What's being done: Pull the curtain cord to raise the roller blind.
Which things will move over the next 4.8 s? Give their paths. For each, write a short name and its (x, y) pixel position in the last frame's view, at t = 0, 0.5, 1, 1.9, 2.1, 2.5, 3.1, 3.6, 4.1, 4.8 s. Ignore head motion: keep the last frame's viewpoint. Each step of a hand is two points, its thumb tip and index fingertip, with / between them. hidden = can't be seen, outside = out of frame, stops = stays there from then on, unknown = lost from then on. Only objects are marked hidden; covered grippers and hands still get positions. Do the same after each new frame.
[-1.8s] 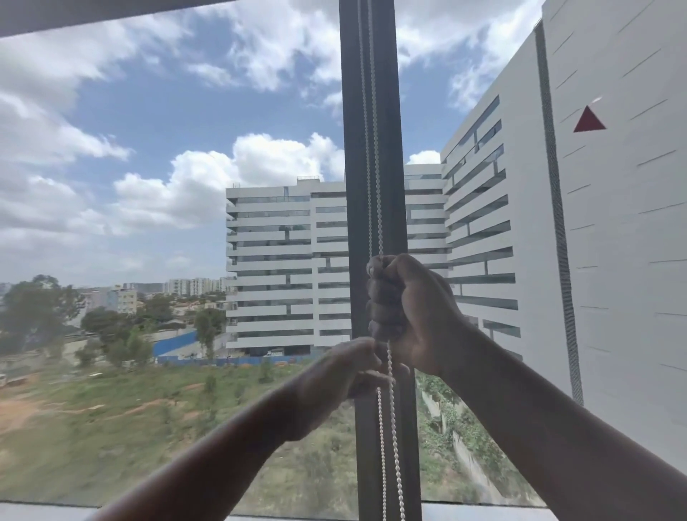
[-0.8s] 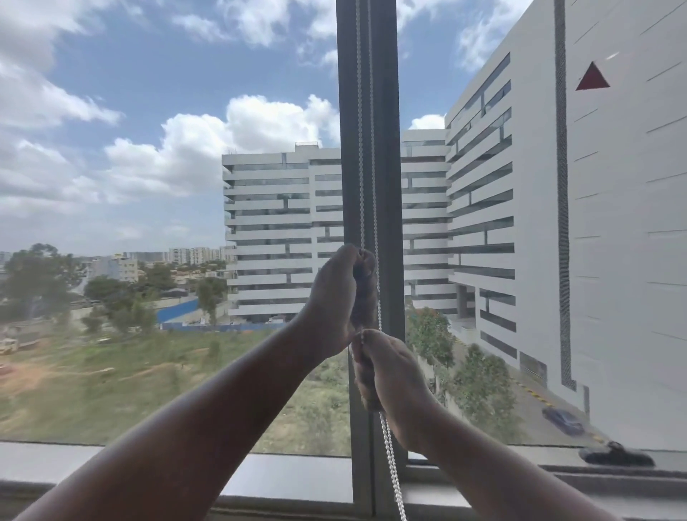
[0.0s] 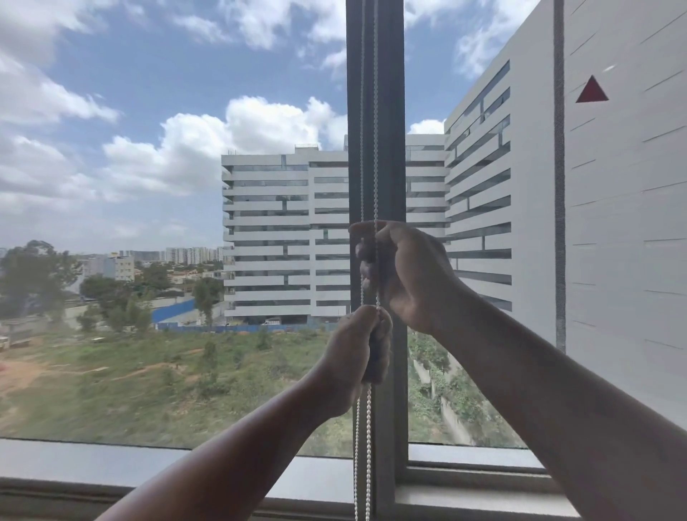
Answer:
white beaded blind cord: (375, 263) (382, 225) (380, 233) (368, 251) (375, 259) (371, 234) (383, 257) (373, 254) (375, 246) (381, 198)
left hand: (380, 328)/(365, 339) (352, 200)/(380, 194) (378, 217)/(380, 217) (380, 293)/(372, 299) (382, 290)/(379, 304) (355, 182)/(375, 185) (376, 213)/(397, 212) (373, 272)/(391, 282) (380, 272)/(394, 288) (381, 124)/(401, 136)
right hand: (380, 248)/(352, 240) (377, 245)/(379, 246) (375, 284)/(378, 297) (388, 226)/(372, 226) (377, 206)/(360, 211) (383, 208)/(375, 220) (371, 275)/(368, 303) (364, 343)/(362, 369) (384, 237)/(373, 234) (382, 199)/(384, 218)

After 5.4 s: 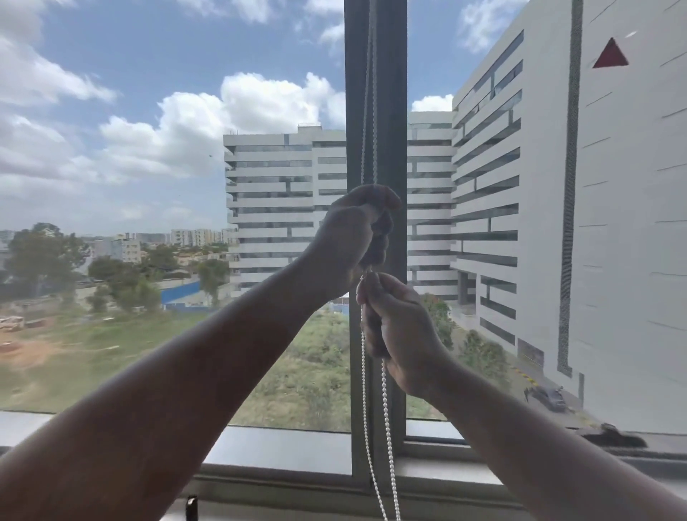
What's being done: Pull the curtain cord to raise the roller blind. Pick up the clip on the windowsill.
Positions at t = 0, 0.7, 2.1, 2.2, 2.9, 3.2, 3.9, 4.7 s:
white beaded blind cord: (370, 269) (374, 281) (376, 395) (373, 400) (364, 423) stops
left hand: (375, 207)/(397, 212) (372, 234)/(393, 250) outside outside outside outside outside/(157, 513) (173, 506)/(175, 499)
right hand: (367, 277)/(365, 303) (366, 322)/(362, 349) outside outside outside outside outside/(207, 502) (188, 517)/outside

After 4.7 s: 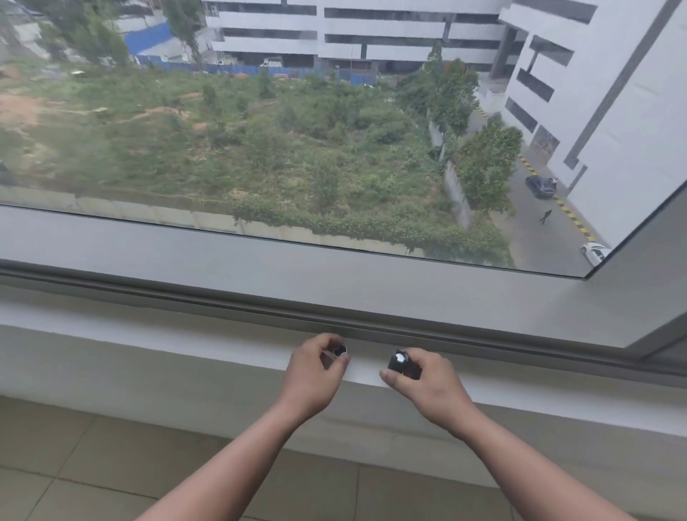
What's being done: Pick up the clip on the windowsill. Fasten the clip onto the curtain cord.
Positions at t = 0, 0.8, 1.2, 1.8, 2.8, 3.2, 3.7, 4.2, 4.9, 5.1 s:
black cylindrical clip body: (404, 364) outside outside outside outside outside outside outside outside outside
small silver clip cap: (339, 351) (575, 427) outside outside outside outside outside outside outside outside
left hand: (348, 354)/(348, 346) (597, 442)/(604, 426) outside outside outside outside outside outside outside outside
right hand: (384, 374)/(400, 382) (667, 496)/(668, 500) outside outside outside outside outside outside outside outside

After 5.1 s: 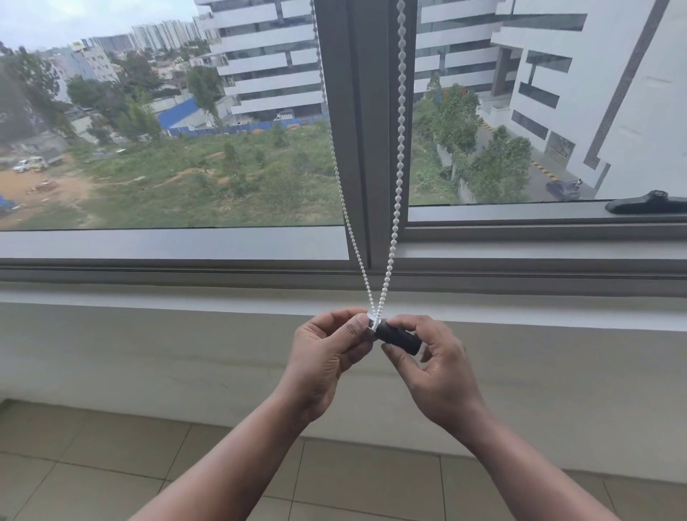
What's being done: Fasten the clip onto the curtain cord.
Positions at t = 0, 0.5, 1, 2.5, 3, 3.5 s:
white beaded blind cord: (397, 199) (366, 192) (365, 204) (377, 119) (374, 123) (366, 112)
black cylindrical clip body: (398, 337) (402, 337) (392, 357) (371, 281) (369, 280) (364, 285)
small silver clip cap: (374, 321) (377, 326) (381, 338) (371, 270) (369, 269) (365, 270)
left hand: (369, 323)/(369, 318) (372, 324)/(374, 322) (376, 340)/(383, 332) (373, 276)/(373, 270) (372, 275)/(371, 270) (367, 276)/(364, 274)
right hand: (389, 349)/(388, 327) (391, 341)/(392, 322) (378, 358)/(381, 343) (367, 283)/(371, 278) (365, 284)/(370, 278) (370, 282)/(380, 250)

